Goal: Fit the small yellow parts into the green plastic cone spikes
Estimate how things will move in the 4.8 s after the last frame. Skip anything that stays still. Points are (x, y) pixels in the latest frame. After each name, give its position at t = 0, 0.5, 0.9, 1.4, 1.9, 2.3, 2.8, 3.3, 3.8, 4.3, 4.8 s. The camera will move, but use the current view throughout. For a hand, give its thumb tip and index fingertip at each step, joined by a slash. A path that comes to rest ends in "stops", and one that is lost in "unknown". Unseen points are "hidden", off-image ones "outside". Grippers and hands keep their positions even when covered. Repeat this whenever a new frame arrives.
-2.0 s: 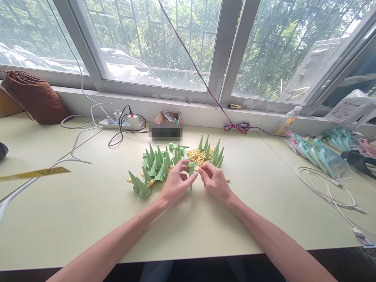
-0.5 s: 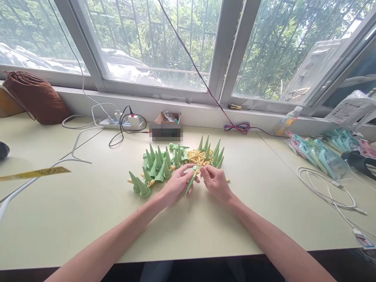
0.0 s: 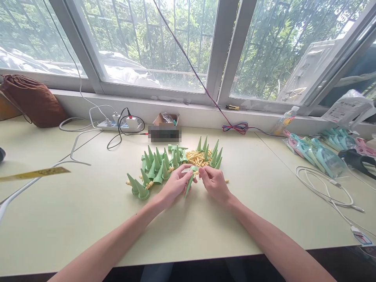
green plastic cone spike: (190, 181) (188, 173) (190, 181) (190, 172) (184, 168) (178, 166) stops
small yellow plastic part: (197, 173) (194, 175) (193, 176) (193, 174) (188, 168) hidden hidden hidden hidden hidden hidden
left hand: (196, 169)/(197, 169) (193, 173)/(191, 168) (192, 173)/(194, 172) (193, 178)/(195, 171) (187, 172)/(184, 179) (191, 172)/(186, 160) (191, 178)/(193, 179) (189, 177)/(190, 172) (196, 183)/(199, 187) (191, 179)/(194, 176) (191, 179)/(193, 170)
right hand: (200, 168)/(202, 181) (200, 168)/(205, 180) (194, 181)/(193, 176) (194, 177)/(193, 171) (196, 175)/(195, 171) (196, 175)/(195, 172) (197, 174)/(196, 175) (203, 169)/(202, 172) (219, 156)/(222, 156) (215, 158)/(216, 162) (214, 157)/(216, 161)

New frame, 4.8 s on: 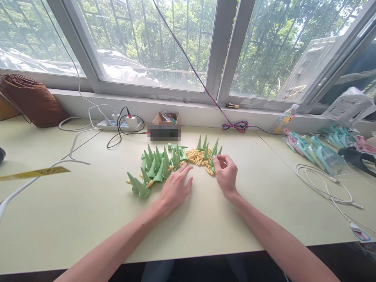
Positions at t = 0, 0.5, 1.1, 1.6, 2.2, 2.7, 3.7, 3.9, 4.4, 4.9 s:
green plastic cone spike: (214, 166) (214, 166) (214, 166) (215, 166) (215, 166) (197, 176) (192, 174) stops
left hand: (191, 178)/(193, 168) (189, 178)/(191, 171) (186, 177)/(187, 176) (185, 177)/(185, 176) (194, 180)/(195, 184) (198, 182)/(199, 172) (194, 177)/(194, 177) (192, 176)/(191, 178) (193, 175)/(190, 179) (195, 174)/(192, 178)
right hand: (214, 156)/(216, 160) (214, 156)/(216, 160) (214, 156)/(216, 160) (215, 156)/(216, 160) (219, 155)/(219, 160) (204, 164)/(201, 169) (205, 173)/(204, 169) (207, 172)/(205, 168) (206, 171)/(206, 170) (207, 168)/(205, 171)

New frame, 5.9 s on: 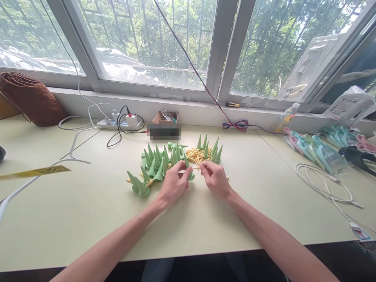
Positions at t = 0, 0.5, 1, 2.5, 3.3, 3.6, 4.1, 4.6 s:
left hand: (194, 167)/(190, 173) (194, 166)/(188, 171) (194, 167)/(188, 170) (194, 169)/(189, 173) (194, 168)/(190, 172) (194, 168)/(189, 172) (197, 172)/(193, 176) (196, 177)/(195, 177)
right hand: (201, 166)/(199, 172) (199, 168)/(198, 174) (198, 169)/(197, 175) (196, 172)/(197, 178) (194, 171)/(196, 175) (194, 172)/(196, 177) (197, 169)/(204, 181) (197, 168)/(204, 182)

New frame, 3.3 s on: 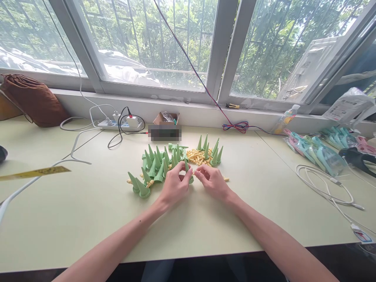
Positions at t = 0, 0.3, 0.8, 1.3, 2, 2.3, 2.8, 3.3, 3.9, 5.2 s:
left hand: (194, 169)/(191, 173) (194, 169)/(189, 173) (197, 173)/(194, 177) (197, 178)/(196, 178) (196, 179)/(196, 180) (197, 181)/(195, 180) (197, 180)/(196, 181) (198, 173)/(193, 175) (196, 176)/(194, 177) (197, 177)/(195, 176)
right hand: (195, 172)/(196, 176) (194, 173)/(196, 178) (197, 170)/(204, 183) (197, 169)/(205, 183) (198, 169)/(200, 179) (198, 170)/(200, 178) (198, 169)/(200, 177) (196, 174)/(193, 173) (197, 173)/(196, 179) (197, 170)/(202, 182)

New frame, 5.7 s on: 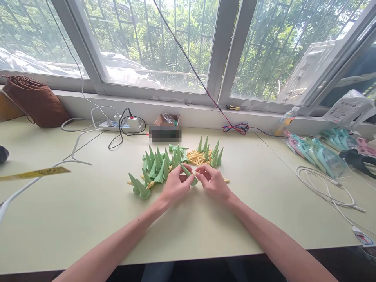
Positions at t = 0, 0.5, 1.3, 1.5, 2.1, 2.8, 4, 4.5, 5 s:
green plastic cone spike: (189, 174) (190, 175) (195, 179) (194, 178) (189, 174) stops
left hand: (198, 175)/(192, 174) (198, 179)/(194, 174) (201, 184)/(195, 181) (199, 182)/(196, 177) (195, 175)/(192, 169) (197, 179)/(194, 171) (197, 179)/(195, 171) (195, 174)/(191, 168) (196, 175)/(192, 171)
right hand: (196, 174)/(196, 174) (196, 172)/(200, 179) (198, 171)/(210, 182) (198, 171)/(205, 180) (196, 176)/(195, 173) (197, 175)/(196, 173) (197, 173)/(197, 175) (196, 174)/(196, 178) (196, 173)/(199, 179)

